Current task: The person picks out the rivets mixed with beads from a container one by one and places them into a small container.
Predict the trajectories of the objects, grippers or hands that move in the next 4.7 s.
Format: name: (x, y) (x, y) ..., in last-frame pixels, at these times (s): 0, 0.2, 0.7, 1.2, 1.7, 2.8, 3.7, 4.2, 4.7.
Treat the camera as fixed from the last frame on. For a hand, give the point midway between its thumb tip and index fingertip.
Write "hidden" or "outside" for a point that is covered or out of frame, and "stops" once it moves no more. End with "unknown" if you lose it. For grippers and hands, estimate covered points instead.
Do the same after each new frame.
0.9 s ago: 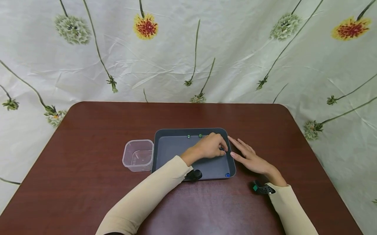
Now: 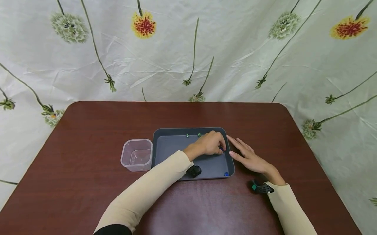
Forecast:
small metal rivet: hidden hidden (224, 151) (221, 147) (212, 141) (158, 145) (147, 158) stops
left hand: (216, 152) (216, 152) (215, 151) (214, 148) (204, 142) (151, 145) (135, 150) (146, 147) (178, 142)

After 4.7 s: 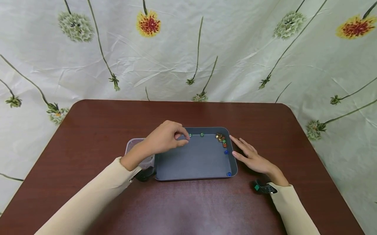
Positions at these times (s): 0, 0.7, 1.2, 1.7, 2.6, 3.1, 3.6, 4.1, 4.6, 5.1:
small metal rivet: hidden hidden hidden (225, 146) (178, 137) (141, 153) (138, 161) hidden hidden hidden
left hand: (181, 142) (214, 140) (217, 144) (218, 147) (171, 138) (134, 154) (144, 148) (187, 142) (212, 140) (214, 141)

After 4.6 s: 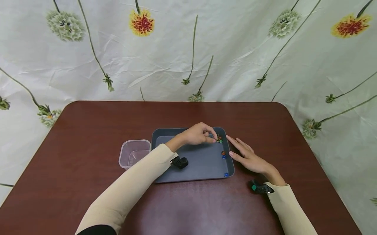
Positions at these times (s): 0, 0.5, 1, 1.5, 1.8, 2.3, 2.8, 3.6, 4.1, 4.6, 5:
small metal rivet: hidden hidden hidden (218, 144) (218, 143) (209, 134) (175, 135) (139, 150) (138, 151) hidden hidden
left hand: (208, 140) (211, 141) (211, 142) (211, 144) (211, 142) (201, 135) (166, 138) (131, 152) (129, 152) (130, 151) (148, 146)

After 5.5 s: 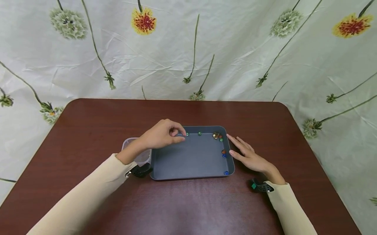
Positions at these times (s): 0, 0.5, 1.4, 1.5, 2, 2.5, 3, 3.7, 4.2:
small metal rivet: hidden hidden hidden hidden (216, 140) (215, 141) (214, 135) (196, 135) (174, 135)
left hand: (178, 139) (201, 136) (211, 139) (211, 139) (210, 140) (210, 140) (205, 136) (188, 136) (166, 137)

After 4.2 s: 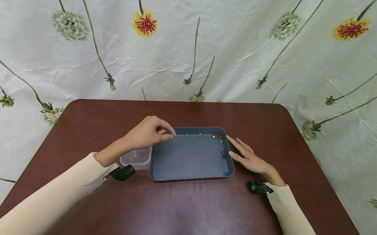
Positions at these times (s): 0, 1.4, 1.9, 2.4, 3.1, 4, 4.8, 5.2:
small metal rivet: (174, 136) (140, 147) (143, 161) stops
left hand: (166, 137) (132, 149) (145, 140) (176, 133) (203, 133) (208, 136) (207, 137) (205, 134)

